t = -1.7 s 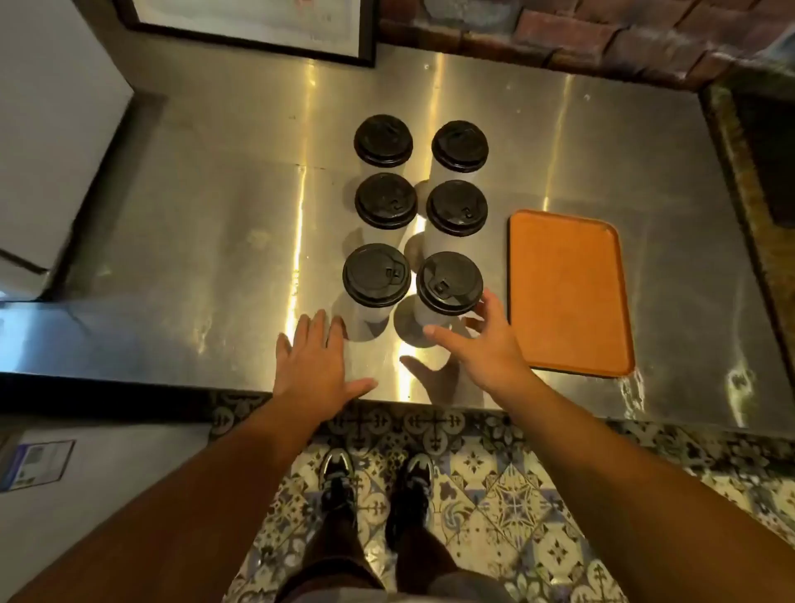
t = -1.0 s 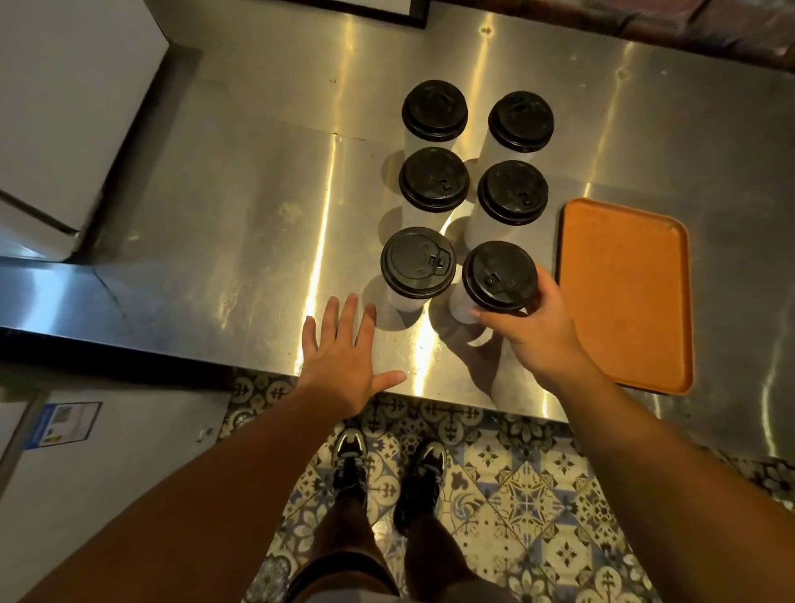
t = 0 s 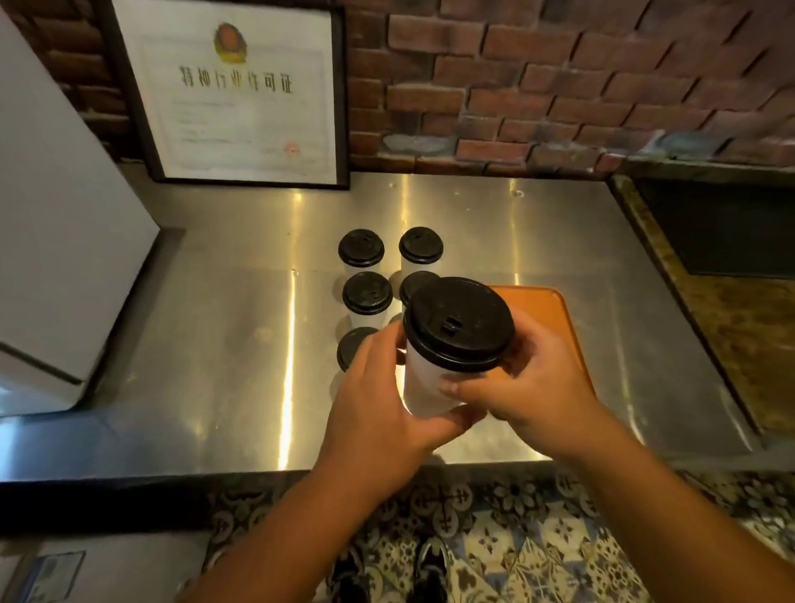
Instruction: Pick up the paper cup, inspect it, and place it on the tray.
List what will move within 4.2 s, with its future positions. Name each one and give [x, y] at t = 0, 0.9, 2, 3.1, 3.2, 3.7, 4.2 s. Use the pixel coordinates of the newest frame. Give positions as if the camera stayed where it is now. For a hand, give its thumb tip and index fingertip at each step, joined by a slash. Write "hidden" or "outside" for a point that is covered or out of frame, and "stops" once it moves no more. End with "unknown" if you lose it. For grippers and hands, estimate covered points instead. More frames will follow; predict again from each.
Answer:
white paper cup with black lid: [451, 346] [466, 286] [484, 300] [482, 289] [481, 289] [482, 290] [482, 296]
left hand: [479, 414]/[423, 327] [509, 378]/[436, 261] [505, 397]/[445, 281] [508, 400]/[446, 271] [506, 404]/[444, 267] [538, 421]/[443, 276] [523, 419]/[439, 266]
right hand: [441, 386]/[453, 307] [448, 352]/[490, 224] [443, 406]/[502, 250] [453, 373]/[505, 241] [452, 374]/[511, 236] [456, 378]/[516, 236] [470, 396]/[508, 244]

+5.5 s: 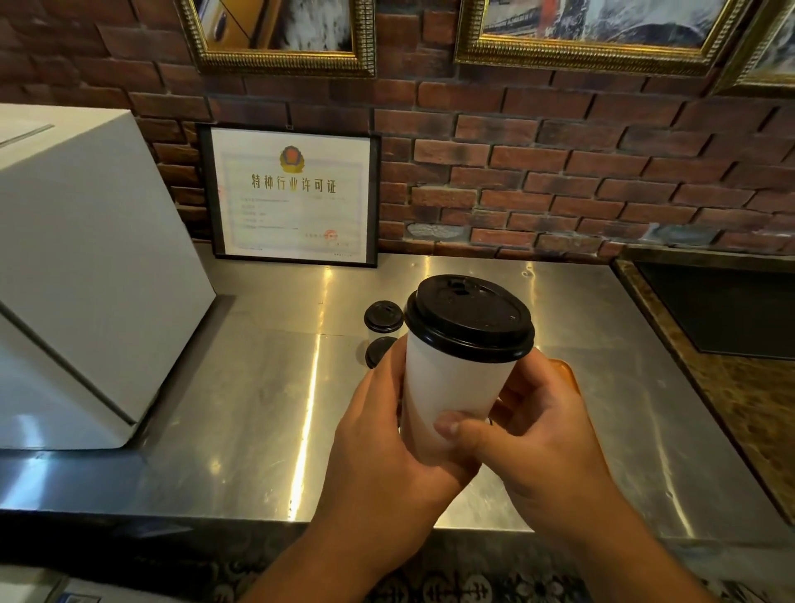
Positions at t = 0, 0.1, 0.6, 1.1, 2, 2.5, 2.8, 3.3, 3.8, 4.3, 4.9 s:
white paper cup with black lid: [460, 366] [460, 365] [460, 359] [466, 351] [472, 352] [463, 352] [465, 351] [473, 347] [474, 348] [474, 347] [476, 340]
left hand: [492, 461]/[432, 344] [492, 459]/[430, 343] [483, 447]/[426, 343] [485, 432]/[428, 332] [488, 433]/[439, 337] [485, 436]/[439, 338] [488, 428]/[435, 326] [503, 434]/[443, 319] [504, 429]/[444, 327] [506, 424]/[446, 321] [508, 424]/[456, 313]
right hand: [436, 435]/[473, 340] [434, 435]/[466, 338] [422, 437]/[471, 331] [429, 427]/[476, 327] [439, 420]/[481, 323] [430, 416]/[478, 316] [429, 424]/[475, 321] [447, 415]/[488, 322] [447, 414]/[484, 327] [448, 409]/[489, 327] [451, 408]/[487, 322]

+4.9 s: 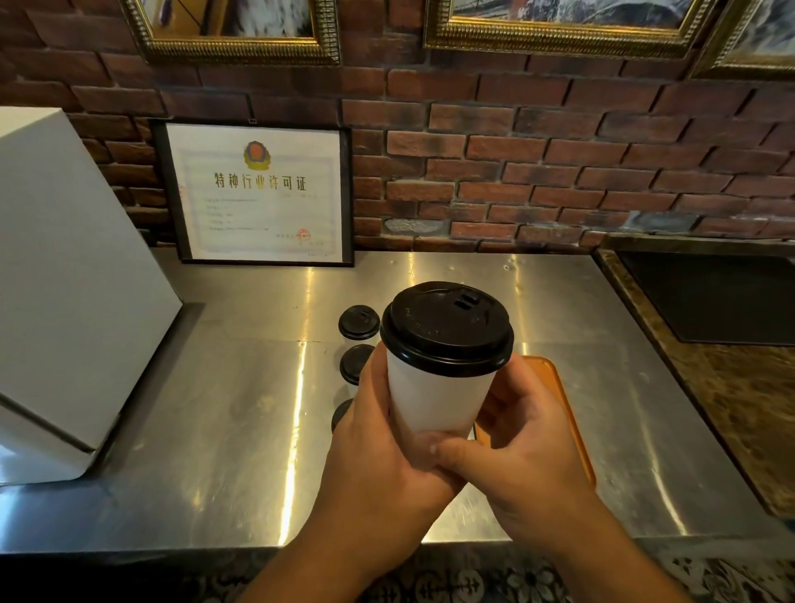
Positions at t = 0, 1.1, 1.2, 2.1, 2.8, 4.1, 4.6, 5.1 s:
white paper cup with black lid: [441, 370] [436, 368] [436, 369] [441, 362] [444, 366] [446, 380] [447, 382] [446, 387]
left hand: [479, 461]/[418, 340] [476, 455]/[414, 343] [472, 450]/[412, 341] [477, 446]/[423, 330] [479, 450]/[427, 336] [489, 481]/[416, 343] stops
right hand: [413, 453]/[452, 350] [414, 426]/[456, 335] [413, 430]/[458, 337] [424, 427]/[454, 328] [426, 429]/[453, 330] [422, 436]/[464, 343] [428, 446]/[465, 343] [430, 448]/[465, 349]

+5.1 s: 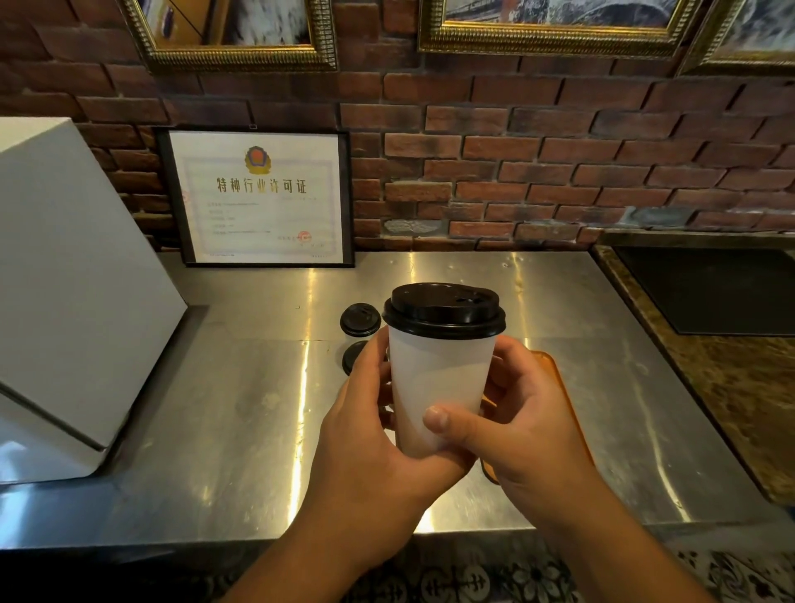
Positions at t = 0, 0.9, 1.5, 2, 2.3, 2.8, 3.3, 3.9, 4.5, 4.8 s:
left hand: [484, 459]/[412, 330] [490, 473]/[402, 336] [487, 470]/[406, 339] [487, 457]/[411, 335] [489, 455]/[414, 332] [493, 452]/[417, 329] [490, 445]/[424, 336] [489, 451]/[426, 339] stops
right hand: [426, 421]/[459, 332] [423, 435]/[462, 337] [425, 431]/[450, 343] [432, 424]/[450, 341] [424, 419]/[454, 342] [439, 413]/[467, 334] [434, 405]/[477, 331] [433, 410]/[469, 325] [433, 420]/[468, 329] [430, 424]/[472, 336]

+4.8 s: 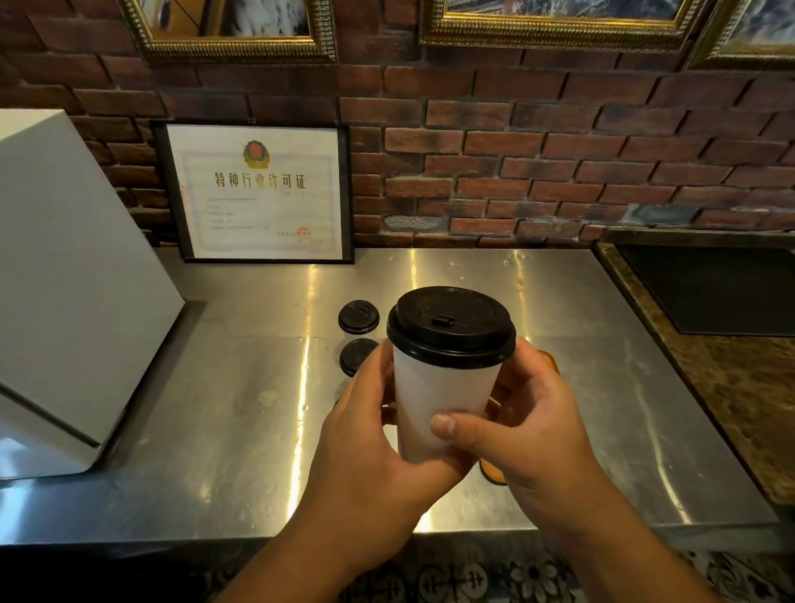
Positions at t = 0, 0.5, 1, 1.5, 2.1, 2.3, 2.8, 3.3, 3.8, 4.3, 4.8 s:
white paper cup with black lid: [446, 372] [452, 376] [456, 375] [457, 372] [456, 368] [460, 369] [475, 381] [478, 392] [493, 403] [489, 389] [498, 405]
left hand: [483, 460]/[424, 344] [486, 471]/[430, 346] [493, 468]/[430, 341] [490, 458]/[420, 340] [486, 439]/[426, 336] [493, 440]/[431, 333] [518, 451]/[445, 334] [519, 465]/[444, 340] [536, 474]/[472, 355] [532, 465]/[456, 340] [536, 476]/[460, 351]
right hand: [424, 428]/[467, 337] [437, 424]/[474, 332] [446, 426]/[474, 331] [447, 419]/[481, 325] [452, 420]/[483, 322] [457, 414]/[486, 323] [531, 328]/[487, 295] [546, 342]/[499, 304] [560, 283]/[450, 319] [541, 342]/[515, 283] [534, 379]/[551, 271]

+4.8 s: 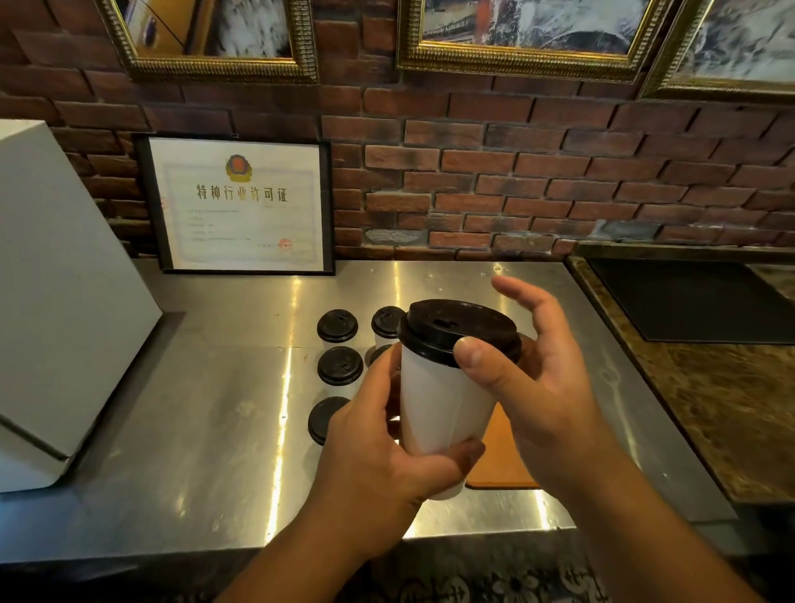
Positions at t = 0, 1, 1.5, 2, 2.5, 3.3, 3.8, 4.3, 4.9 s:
white paper cup with black lid: [451, 390] [489, 366] [516, 357] [539, 346] [518, 338] [484, 339] [472, 343] [469, 342] [458, 346]
left hand: [486, 455]/[421, 345] [510, 432]/[444, 332] [526, 430]/[464, 341] [542, 415]/[485, 334] [518, 413]/[476, 339] [343, 503]/[299, 475] [356, 504]/[292, 458] [350, 507]/[291, 462] [329, 516]/[292, 463]
right hand: [472, 358]/[499, 270] [473, 371]/[471, 318] [497, 364]/[492, 312] [511, 370]/[503, 314] [492, 385]/[497, 320] [474, 364]/[482, 334] [464, 366]/[473, 336] [465, 371]/[474, 340] [341, 461]/[357, 411]

